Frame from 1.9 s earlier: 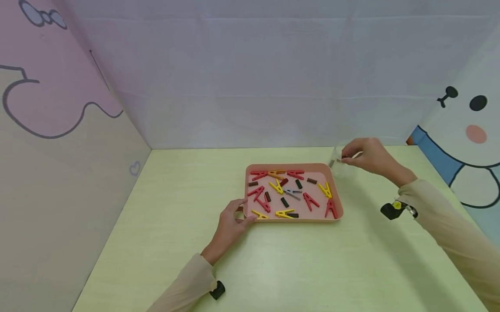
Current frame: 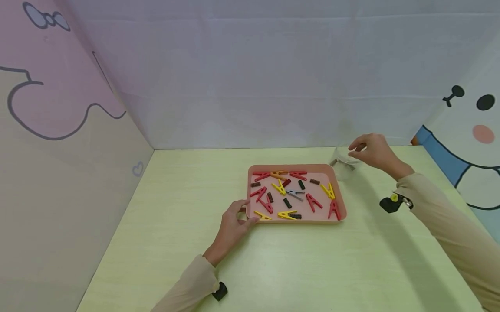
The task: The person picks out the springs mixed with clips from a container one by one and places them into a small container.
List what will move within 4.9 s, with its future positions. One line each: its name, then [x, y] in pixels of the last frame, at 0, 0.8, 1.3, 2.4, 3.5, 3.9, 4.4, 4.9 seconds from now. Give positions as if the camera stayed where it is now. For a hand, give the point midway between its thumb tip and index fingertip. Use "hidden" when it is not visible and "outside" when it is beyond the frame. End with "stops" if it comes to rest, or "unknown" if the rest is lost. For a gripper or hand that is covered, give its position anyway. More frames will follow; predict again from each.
right hand: [348, 153] [347, 155] [344, 157] [329, 169] [318, 176] [314, 180] [312, 182] [309, 179]

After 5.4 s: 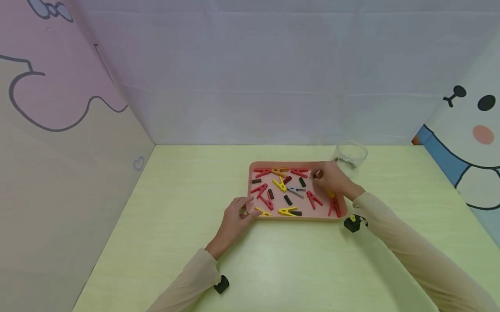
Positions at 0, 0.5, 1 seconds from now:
small brown spring: [316, 176] [321, 172] [326, 167]
right hand: [311, 178] [316, 173] [322, 169]

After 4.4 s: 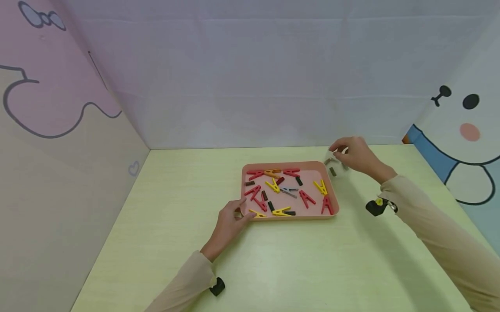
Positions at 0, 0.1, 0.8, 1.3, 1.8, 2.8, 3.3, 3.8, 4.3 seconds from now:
right hand: [331, 153] [330, 154] [320, 164] [311, 168] [307, 173] [297, 179] [294, 183] stops

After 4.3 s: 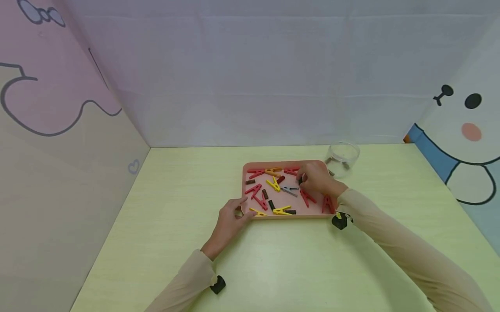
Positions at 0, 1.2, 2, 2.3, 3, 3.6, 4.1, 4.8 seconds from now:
small black spring: [301, 179] [301, 182] [305, 179] [309, 176] [316, 171] [323, 166] [330, 159] [341, 153]
right hand: [297, 183] [297, 185] [301, 181] [306, 177] [313, 172] [320, 167] [327, 161] [338, 154]

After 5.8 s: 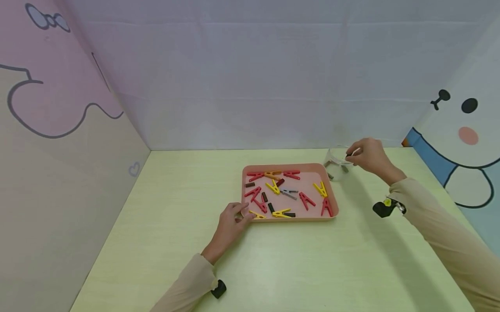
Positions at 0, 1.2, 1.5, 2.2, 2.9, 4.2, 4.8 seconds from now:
small black spring: [348, 156] [329, 164] stops
right hand: [345, 158] [338, 161] [335, 161] [324, 169] [313, 180] [299, 200] [293, 207]

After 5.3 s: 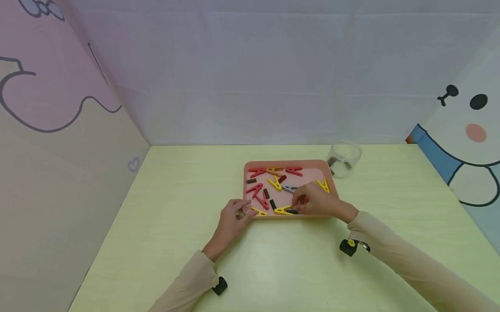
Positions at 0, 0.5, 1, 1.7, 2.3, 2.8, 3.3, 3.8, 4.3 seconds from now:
small black spring: [293, 211] [292, 211] [296, 210] [297, 209] [299, 207] [299, 205] [299, 205] [303, 201] [307, 199]
right hand: [291, 208] [293, 210] [297, 210] [297, 210] [298, 208] [294, 209] [294, 209] [300, 204] [305, 201]

